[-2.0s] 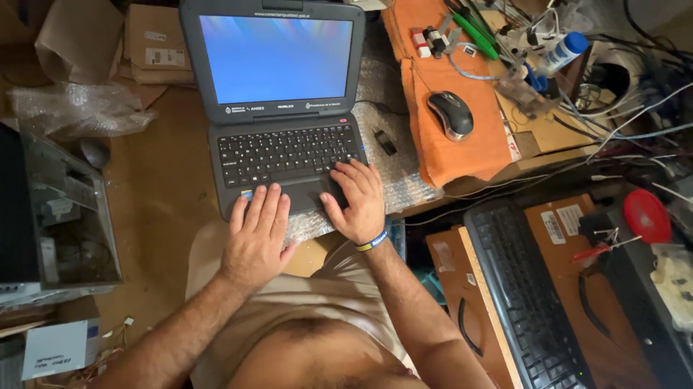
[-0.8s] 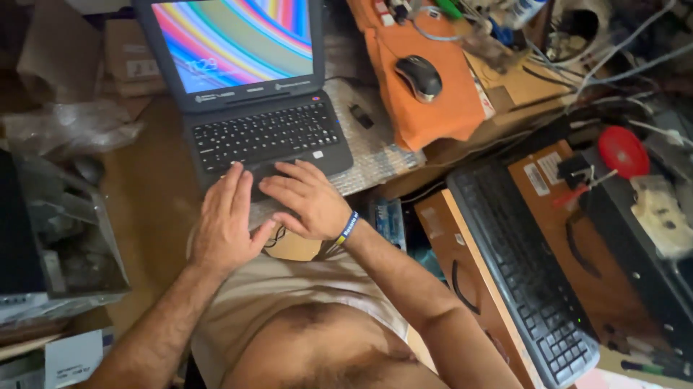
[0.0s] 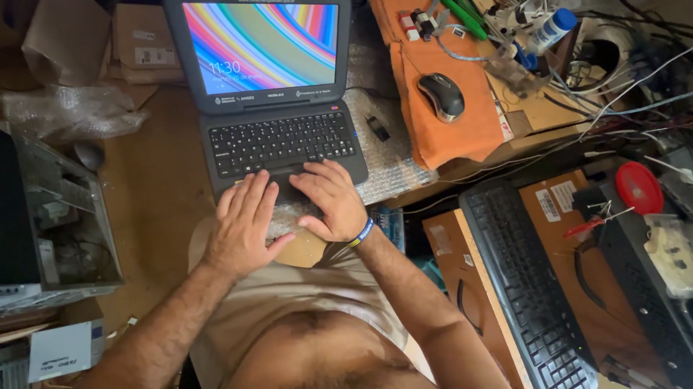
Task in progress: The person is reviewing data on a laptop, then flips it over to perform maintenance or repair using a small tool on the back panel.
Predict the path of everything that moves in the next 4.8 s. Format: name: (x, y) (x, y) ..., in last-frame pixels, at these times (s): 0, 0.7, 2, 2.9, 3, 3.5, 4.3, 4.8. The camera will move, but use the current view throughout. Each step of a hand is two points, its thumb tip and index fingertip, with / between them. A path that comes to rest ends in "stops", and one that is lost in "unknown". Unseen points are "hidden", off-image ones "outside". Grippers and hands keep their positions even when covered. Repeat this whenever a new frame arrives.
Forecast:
left hand: (296, 233)/(274, 184) (290, 228)/(275, 182) (290, 228)/(276, 183) (291, 228)/(276, 183) (291, 228)/(276, 184) (291, 226)/(277, 183) (298, 216)/(280, 178) (299, 215)/(280, 177)
right hand: (298, 223)/(291, 179) (291, 210)/(292, 173) (295, 217)/(295, 176) (293, 215)/(301, 169) stops

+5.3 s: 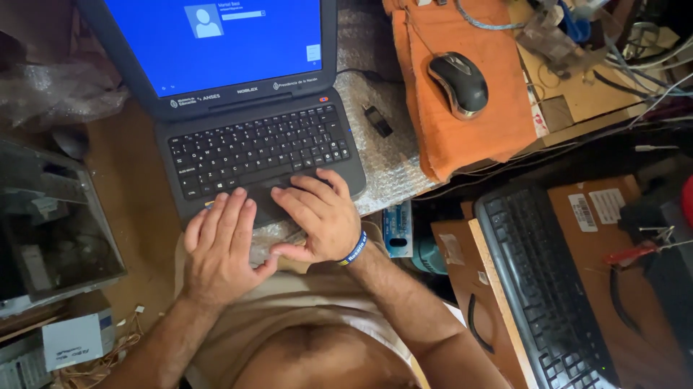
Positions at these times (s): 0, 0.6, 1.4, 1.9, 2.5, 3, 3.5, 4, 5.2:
left hand: (278, 245)/(252, 201) (279, 246)/(252, 203) (280, 254)/(254, 209) (273, 251)/(254, 201) outside (493, 367)/(526, 333) outside outside outside
right hand: (272, 255)/(274, 195) (273, 260)/(278, 192) (277, 263)/(280, 195) (371, 346)/(376, 306) outside outside outside outside outside

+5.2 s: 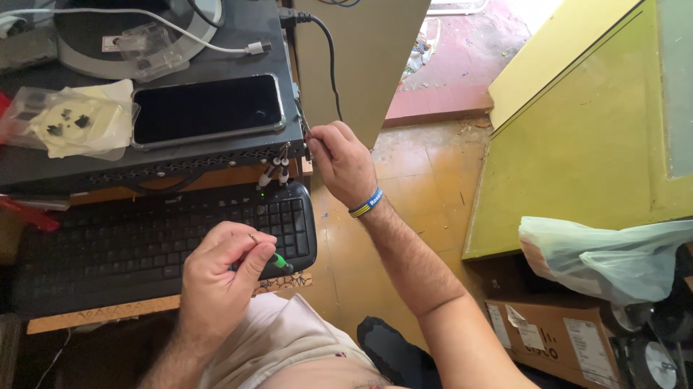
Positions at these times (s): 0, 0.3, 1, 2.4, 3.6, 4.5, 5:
small green and black screwdriver: (276, 259) (274, 262) (270, 260) (219, 312) outside outside outside
thin metal pry tool: (303, 119) (305, 120) (307, 125) (359, 176) outside outside outside
left hand: (268, 245)/(273, 246) (265, 247)/(270, 248) (256, 240)/(270, 245) (217, 275)/(233, 272) outside outside outside
right hand: (314, 140)/(312, 138) (320, 140)/(319, 139) (329, 149)/(332, 152) (368, 203)/(371, 211) outside outside outside

